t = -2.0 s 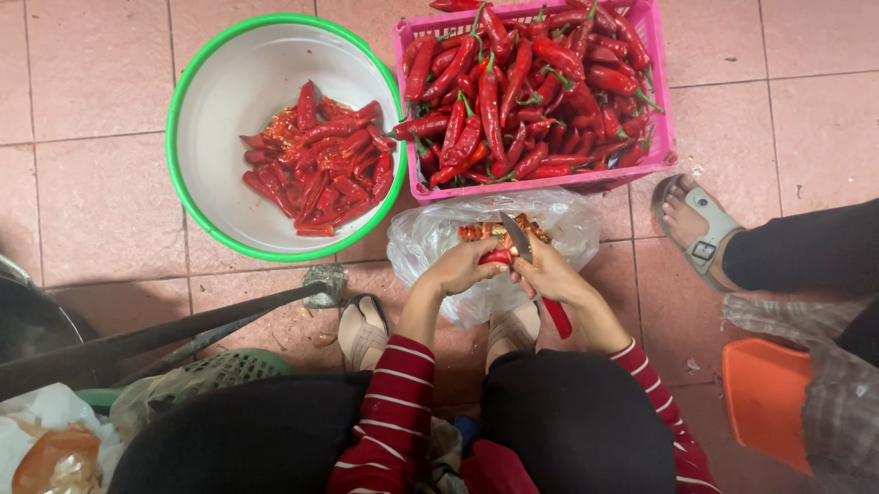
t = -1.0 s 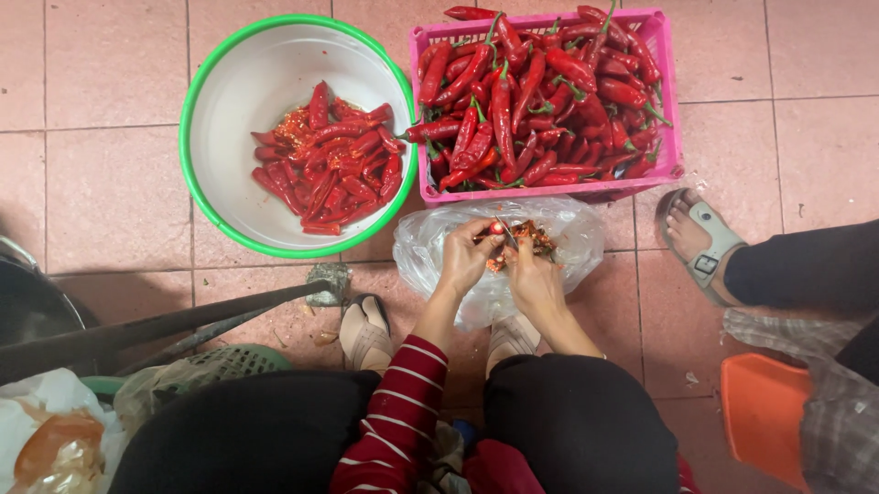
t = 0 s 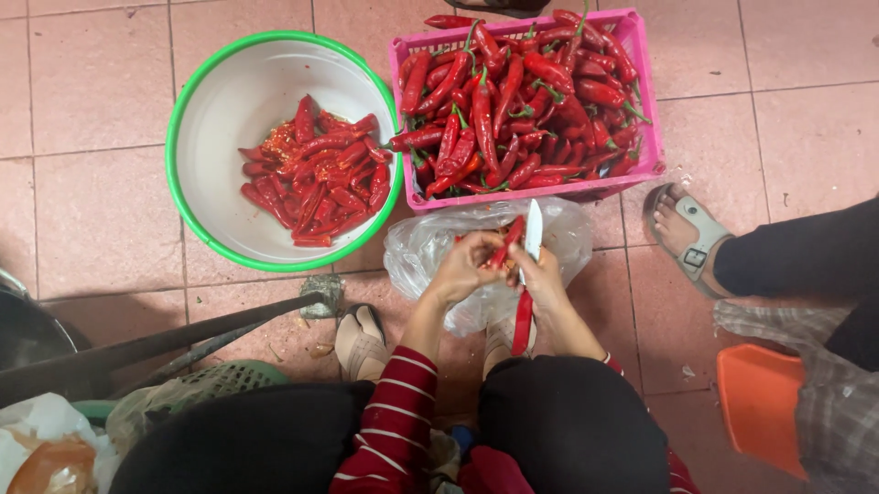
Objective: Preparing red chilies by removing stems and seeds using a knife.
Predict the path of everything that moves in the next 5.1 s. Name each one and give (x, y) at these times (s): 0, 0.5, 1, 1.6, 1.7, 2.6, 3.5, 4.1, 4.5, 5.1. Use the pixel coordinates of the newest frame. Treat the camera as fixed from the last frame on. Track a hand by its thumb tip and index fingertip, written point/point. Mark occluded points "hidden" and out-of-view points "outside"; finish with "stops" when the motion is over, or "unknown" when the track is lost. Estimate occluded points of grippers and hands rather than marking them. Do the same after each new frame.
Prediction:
red-handled knife: (529, 274) (522, 277) (511, 269) (502, 267) (502, 266) (533, 279) (524, 269) (571, 128) (575, 109) (537, 257)
red chili pepper: (507, 243) (487, 257) (474, 247) (473, 252) (473, 249) (462, 239) (505, 253) (396, 192) hidden hidden
red chili pepper: hidden hidden hidden hidden hidden hidden hidden hidden (566, 114) (498, 248)
left hand: (502, 266)/(500, 241) (483, 254)/(483, 244) (472, 253)/(477, 222) (482, 259)/(468, 227) (482, 259)/(471, 229) (461, 225)/(458, 217) (505, 254)/(510, 243) (368, 187)/(376, 179) (417, 184)/(397, 165) (505, 264)/(496, 246)
right hand: (516, 249)/(511, 259) (501, 262)/(498, 245) (512, 258)/(506, 248) (494, 268)/(494, 241) (494, 267)/(493, 239) (517, 253)/(516, 257) (512, 252)/(517, 231) (546, 133)/(556, 122) (551, 118)/(566, 91) (515, 240)/(521, 242)

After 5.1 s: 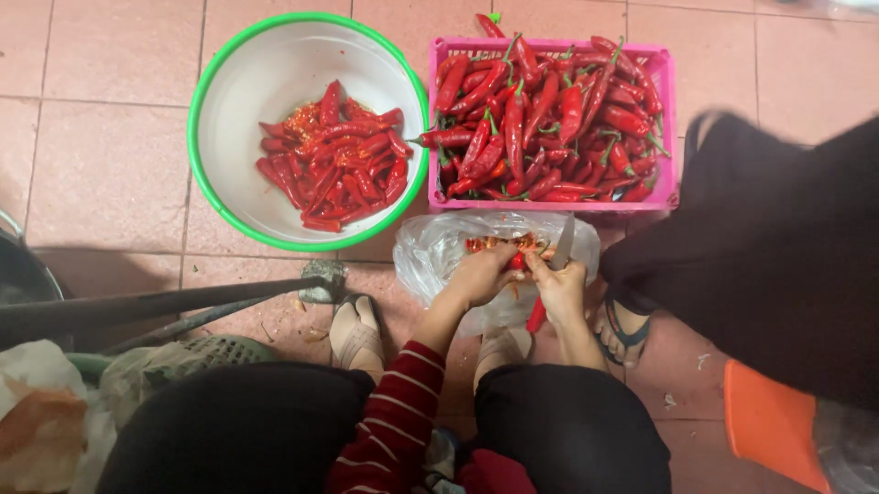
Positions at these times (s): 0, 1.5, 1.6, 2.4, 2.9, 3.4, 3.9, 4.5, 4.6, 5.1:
red-handled knife: (552, 273) (524, 269) (525, 270) (533, 285) (542, 298) (548, 279) (554, 299) (560, 296) (557, 296) (556, 282)
red chili pepper: (515, 259) (503, 254) (496, 246) (506, 238) (527, 251) (532, 255) (515, 266) (529, 272) (521, 267) (509, 258)
left hand: (520, 277)/(513, 257) (506, 261)/(510, 250) (501, 255)/(506, 243) (510, 244)/(517, 228) (517, 282)/(513, 277) (500, 273)/(497, 270) (515, 268)/(501, 261) (520, 269)/(518, 259) (515, 261)/(516, 253) (504, 266)/(504, 239)
right hand: (532, 254)/(538, 257) (514, 266)/(523, 261) (519, 269)/(529, 261) (519, 295)/(524, 297) (527, 278)/(522, 277) (531, 266)/(548, 258) (519, 287)/(537, 274) (542, 277)/(540, 269) (531, 277)/(534, 267) (544, 272)/(545, 260)

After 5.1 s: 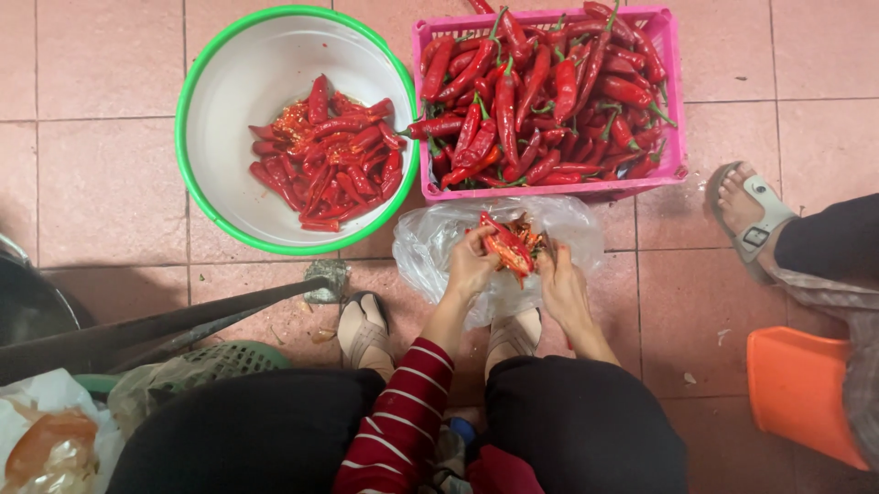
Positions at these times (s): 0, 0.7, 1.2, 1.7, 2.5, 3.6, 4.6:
red-handled knife: (555, 268) (575, 300) (543, 284) (524, 266) (541, 284) (529, 258) (541, 254)
red chili pepper: (505, 246) (498, 251) (508, 246) (491, 231) (502, 246) (464, 242) (341, 207)
left hand: (501, 254)/(499, 227) (490, 259)/(489, 231) (504, 257)/(499, 228) (497, 250)/(486, 220) (494, 253)/(489, 231) (440, 220)/(461, 217) (395, 194)/(384, 185)
right hand: (541, 258)/(543, 246) (568, 261)/(560, 262) (532, 285)/(527, 254) (511, 258)/(514, 233) (521, 257)/(516, 250) (488, 257)/(489, 230) (518, 247)/(528, 241)

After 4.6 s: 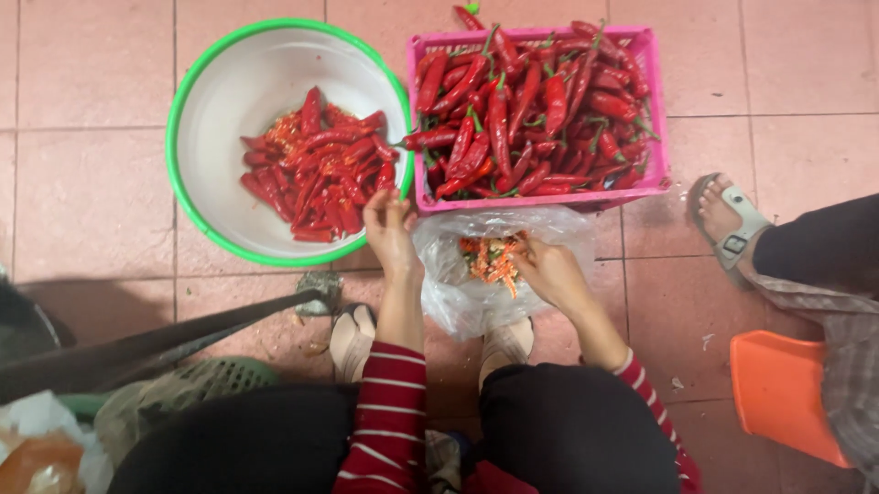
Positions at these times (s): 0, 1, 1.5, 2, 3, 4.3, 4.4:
red-handled knife: (538, 261) (680, 239) (573, 272) (557, 273) (536, 271) stops
red chili pepper: hidden (599, 211) (506, 248) (510, 250) (495, 230) (505, 244) (504, 245)
left hand: (393, 202)/(382, 194) (553, 231)/(544, 198) (532, 271)/(533, 253) (515, 261)/(519, 245) (500, 235)/(501, 225) (503, 234)/(485, 230) (498, 233)/(480, 229)
right hand: (516, 254)/(525, 249) (656, 226)/(658, 224) (546, 257)/(544, 251) (532, 251)/(530, 256) (526, 269)/(537, 260) (507, 261)/(519, 239) (509, 258)/(515, 237)

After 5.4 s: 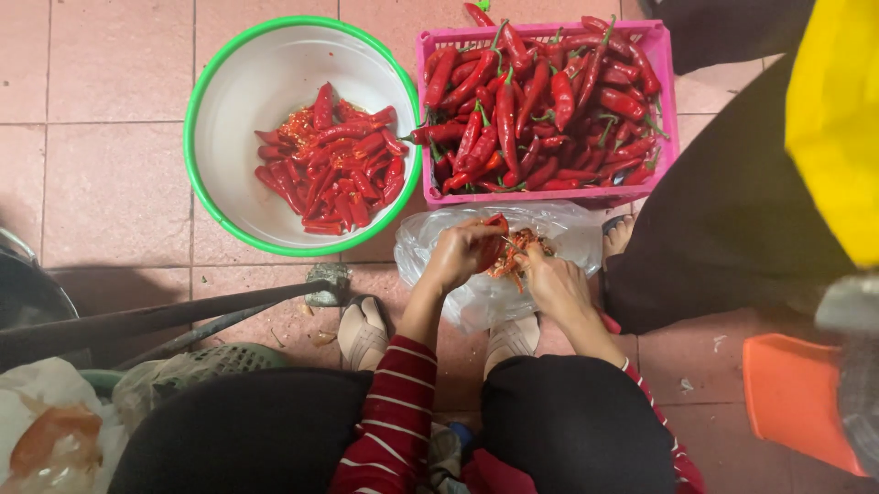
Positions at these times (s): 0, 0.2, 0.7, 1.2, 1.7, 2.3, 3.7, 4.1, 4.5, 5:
red-handled knife: (552, 277) (559, 289) (555, 304) (558, 305) (539, 285) (544, 272) (654, 86) (618, 80) (621, 120) (643, 210)
red chili pepper: (490, 242) (491, 240) (491, 229) (484, 222) (470, 214) (495, 230) (361, 185) hidden hidden hidden
pink plastic crate of chilies: (545, 111) (545, 111) (545, 111) (545, 111) (545, 111) (545, 111) (545, 111) (530, 108) (533, 124) (535, 132)
left hand: (496, 243)/(504, 227) (496, 242)/(505, 224) (479, 240)/(498, 214) (471, 234)/(487, 206) (463, 229)/(464, 194) (482, 220)/(466, 203) (336, 179)/(355, 160) (555, 121)/(551, 73) (532, 157)/(549, 141) (506, 168)/(510, 152)
right hand: (525, 260)/(532, 254) (517, 262)/(533, 264) (513, 276)/(528, 278) (529, 294)/(528, 285) (512, 275)/(521, 273) (521, 248)/(522, 235) (630, 74)/(634, 46) (589, 75)/(605, 46) (592, 122)/(612, 110) (602, 198)/(602, 171)

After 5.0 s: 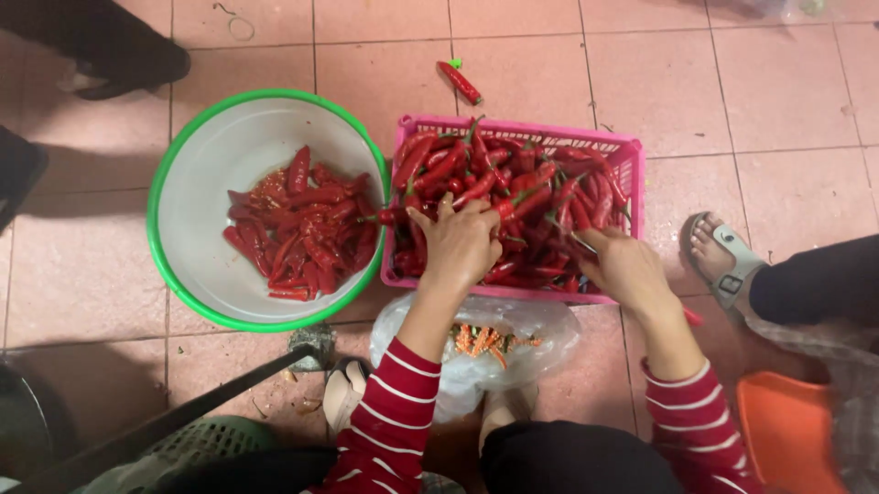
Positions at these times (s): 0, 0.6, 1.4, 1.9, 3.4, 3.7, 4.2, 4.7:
red-handled knife: (625, 273) (623, 185) (650, 163) (658, 199) (513, 304) (498, 317) (530, 337) (519, 276)
small red chili pepper: (460, 82) (460, 82) (427, 98) (419, 44) (477, 302) (476, 309) (481, 320) (423, 289)
pink plastic crate of chilies: (512, 210) (518, 192) (525, 176) (523, 194) (515, 167) stops
clear plastic bag of chili scraps: (475, 350) (475, 350) (475, 350) (475, 350) (475, 350) (475, 350) (475, 350) (450, 317)
left hand: (487, 239)/(490, 223) (452, 91)/(466, 81) (425, 101)/(439, 94) (426, 52)/(420, 32) (491, 307)/(482, 291) (486, 311)/(478, 305) (493, 327)/(485, 315) (437, 294)/(423, 277)
right hand: (583, 262)/(582, 235) (605, 186)/(619, 186) (624, 158)/(631, 154) (630, 198)/(645, 189) (504, 302)/(505, 283) (494, 321)/(488, 292) (510, 317)/(509, 304) (510, 269)/(506, 252)

